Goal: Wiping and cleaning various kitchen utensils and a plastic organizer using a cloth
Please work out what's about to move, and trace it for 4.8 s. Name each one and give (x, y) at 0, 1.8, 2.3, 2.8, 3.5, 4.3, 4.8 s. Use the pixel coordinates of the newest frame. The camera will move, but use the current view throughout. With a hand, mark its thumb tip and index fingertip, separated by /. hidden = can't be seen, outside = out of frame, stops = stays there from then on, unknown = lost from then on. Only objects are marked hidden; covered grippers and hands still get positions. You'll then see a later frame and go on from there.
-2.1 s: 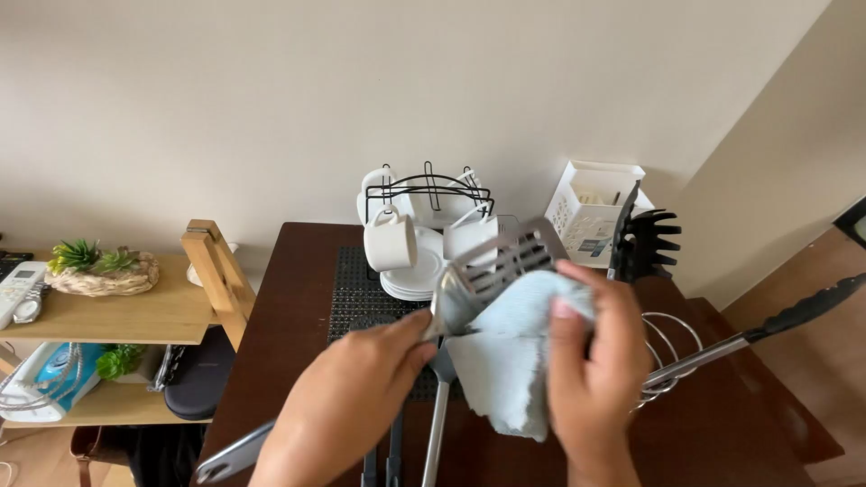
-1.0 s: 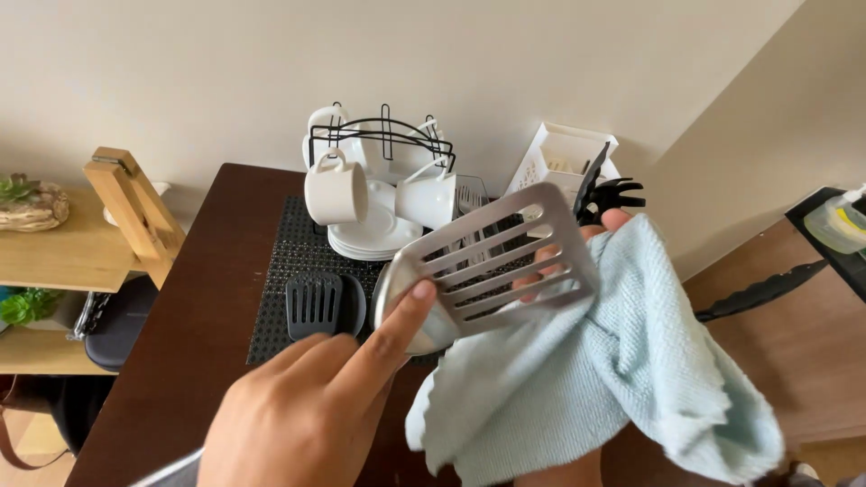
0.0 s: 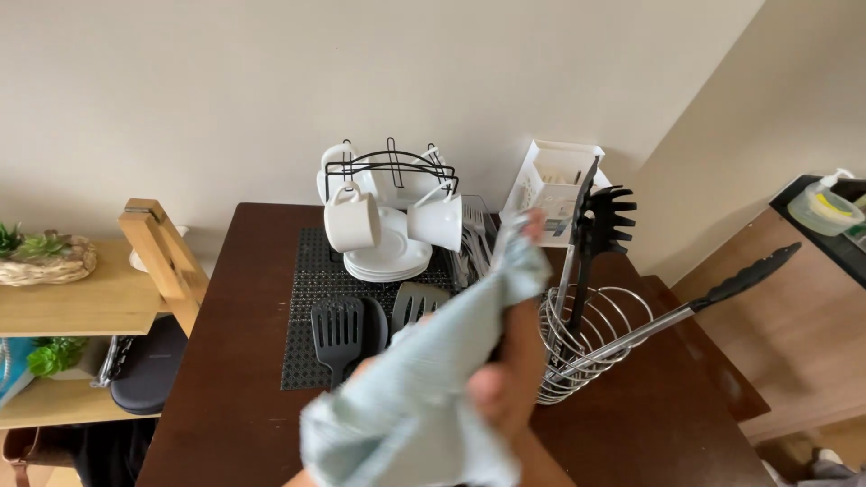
steel slotted turner: hidden (490, 312) (465, 309) (442, 292) (501, 320) (472, 303) (402, 291)
light blue cloth: (419, 386) hidden (515, 330) (483, 328) (507, 334) (525, 304) (489, 307)
left hand: (430, 334)/(453, 347) (456, 375)/(455, 355) (457, 396)/(462, 372) (445, 376)/(452, 354) (472, 397)/(477, 376) (423, 388)/(435, 354) (372, 359)/(359, 361)

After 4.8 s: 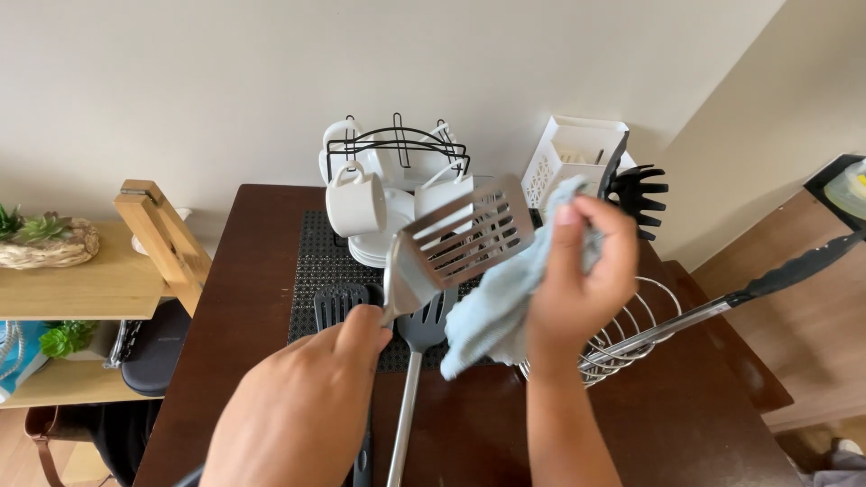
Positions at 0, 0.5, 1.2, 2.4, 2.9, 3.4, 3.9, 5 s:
steel slotted turner: (413, 277) (490, 316) (440, 281) (449, 276) (416, 277) (420, 305) (460, 328) (440, 335)
light blue cloth: (507, 298) (468, 400) (424, 333) (461, 306) (461, 298) (475, 306) (511, 389) (523, 292)
left hand: (380, 350)/(367, 352) (403, 372)/(465, 281) (401, 340)/(392, 337) (419, 310)/(391, 345) (388, 291)/(364, 334) (397, 313)/(363, 350) (440, 361)/(437, 241) (402, 307)/(405, 436)
right hand: (568, 213)/(573, 205) (560, 273)/(556, 270) (431, 327)/(441, 315) (443, 323)/(454, 319) (396, 322)/(398, 327) (509, 259)/(515, 245) (605, 240)/(572, 246) (552, 261)/(557, 263)

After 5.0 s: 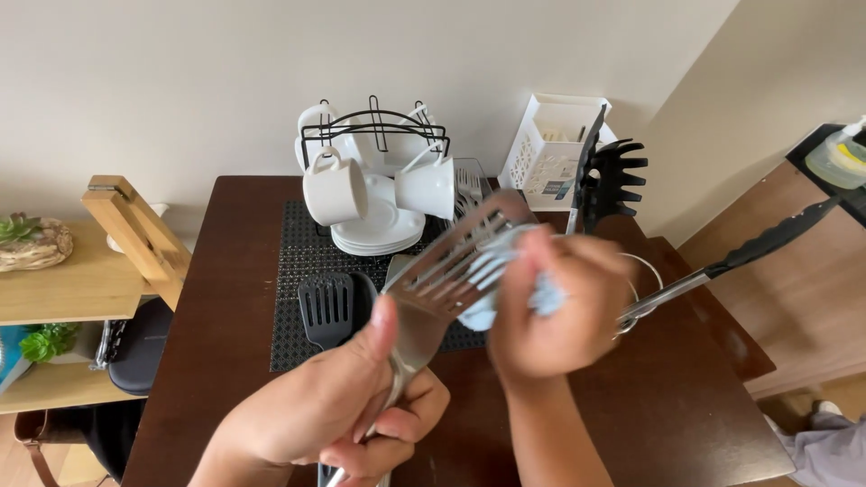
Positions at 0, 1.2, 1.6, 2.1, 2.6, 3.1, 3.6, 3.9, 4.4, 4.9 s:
steel slotted turner: (417, 325) (350, 279) (413, 264) (433, 298) (309, 327) (414, 338) (574, 237) (651, 189) (604, 225) (571, 201)
light blue cloth: (501, 277) (396, 351) (437, 392) (470, 347) outside outside (681, 391) (677, 347) (645, 342) (626, 362)
steel tongs with black tips: (679, 287) (679, 287) (679, 287) (679, 287) (679, 287) (679, 287) (690, 293) (707, 259) (690, 263) (687, 276)
left hand: (376, 298)/(386, 428) (295, 253)/(422, 314) (376, 278)/(384, 392) (426, 294)/(443, 347) (236, 264)/(306, 247) (324, 281)/(335, 263) unknown
right hand: (529, 244)/(534, 246) (386, 334)/(366, 318) (405, 292)/(397, 283) (534, 255)/(522, 242) outside outside (715, 293)/(722, 269) (704, 249)/(683, 256) (681, 247)/(681, 271) (664, 288)/(676, 272)

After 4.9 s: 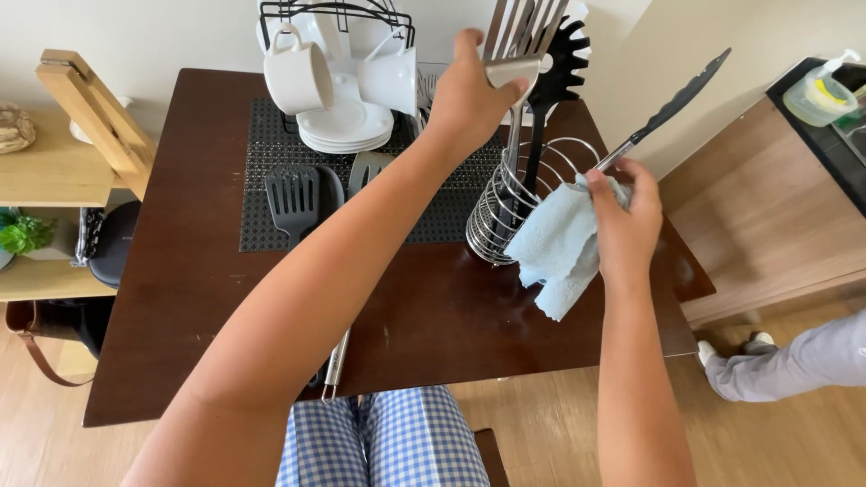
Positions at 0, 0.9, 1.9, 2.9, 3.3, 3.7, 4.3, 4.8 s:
light blue cloth: (562, 243) (456, 304) (390, 342) (401, 304) (402, 317) (354, 310) (366, 264) (376, 237)
grey slotted spatula with steel handle: (365, 176) (387, 262) (388, 334) (372, 367) (395, 366) (339, 287) (359, 333) (365, 335)
left hand: (515, 79)/(481, 40) (375, 308)/(375, 276) (363, 396)/(368, 368) (372, 394)/(384, 429) (397, 396)/(395, 417) (299, 349)/(374, 306) (344, 346)/(367, 394) (351, 355)/(375, 389)
right hand: (600, 173)/(615, 162) (485, 282)/(495, 268) (400, 283)/(385, 273) (357, 315)/(372, 320) (392, 222)/(405, 231) (331, 364)/(312, 324) (368, 271)/(347, 250) (384, 239)/(368, 213)

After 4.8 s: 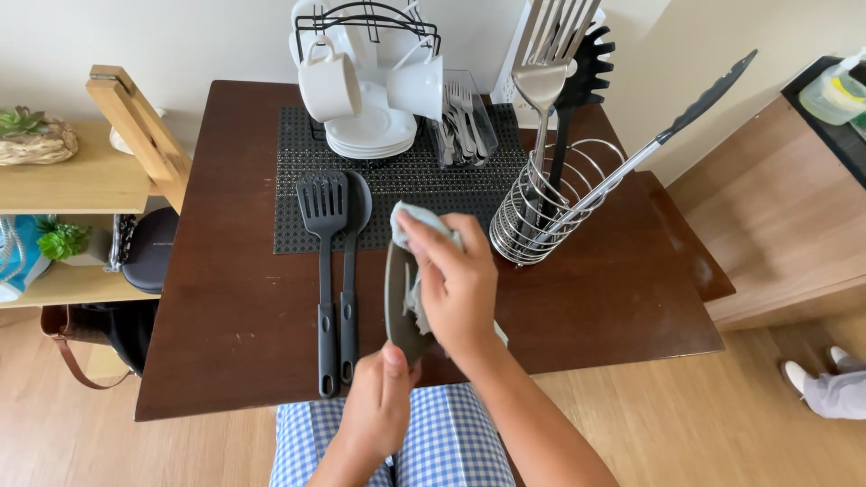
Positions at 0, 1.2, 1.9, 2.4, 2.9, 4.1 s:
light blue cloth: (417, 237) (410, 312) (407, 300) (430, 293) (421, 310) (413, 292)
grey slotted spatula with steel handle: (403, 331) (380, 313) (375, 323) (363, 333) (376, 338) (383, 332)
left hand: (393, 350)/(413, 384) (369, 334)/(382, 288) (365, 358)/(371, 306) (362, 370)/(361, 316) (373, 376)/(372, 324) (381, 386)/(372, 334)
right hand: (424, 239)/(410, 213) (401, 289)/(398, 256) (403, 278)/(398, 259) (372, 266)/(372, 263) (381, 238)/(379, 247) (391, 216)/(391, 225)

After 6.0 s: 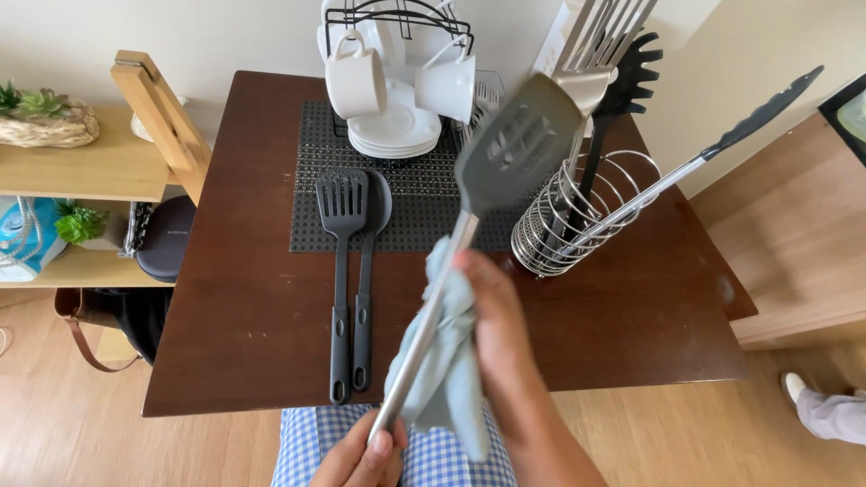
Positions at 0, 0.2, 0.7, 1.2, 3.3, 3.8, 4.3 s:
light blue cloth: (444, 352) (399, 415) (381, 441) (391, 463) (442, 432) hidden hidden
grey slotted spatula with steel handle: (460, 241) (397, 211) (330, 244) (272, 273) (459, 328) hidden hidden
black slotted turner: (341, 277) (341, 277) (341, 277) (341, 277) (341, 277) (323, 268) (323, 276)
black serving spoon: (365, 273) (365, 273) (365, 273) (365, 273) (365, 273) (350, 265) (349, 270)
left hand: (385, 435)/(410, 425) (371, 397)/(385, 409) (342, 293)/(367, 311) (212, 229)/(249, 226) (480, 355)/(480, 316) (342, 297)/(300, 264) (350, 313)/(332, 282)
right hand: (462, 263)/(437, 273) (371, 333)/(370, 349) (339, 391)/(356, 398) (372, 433)/(377, 455) (471, 409)/(492, 346) unknown

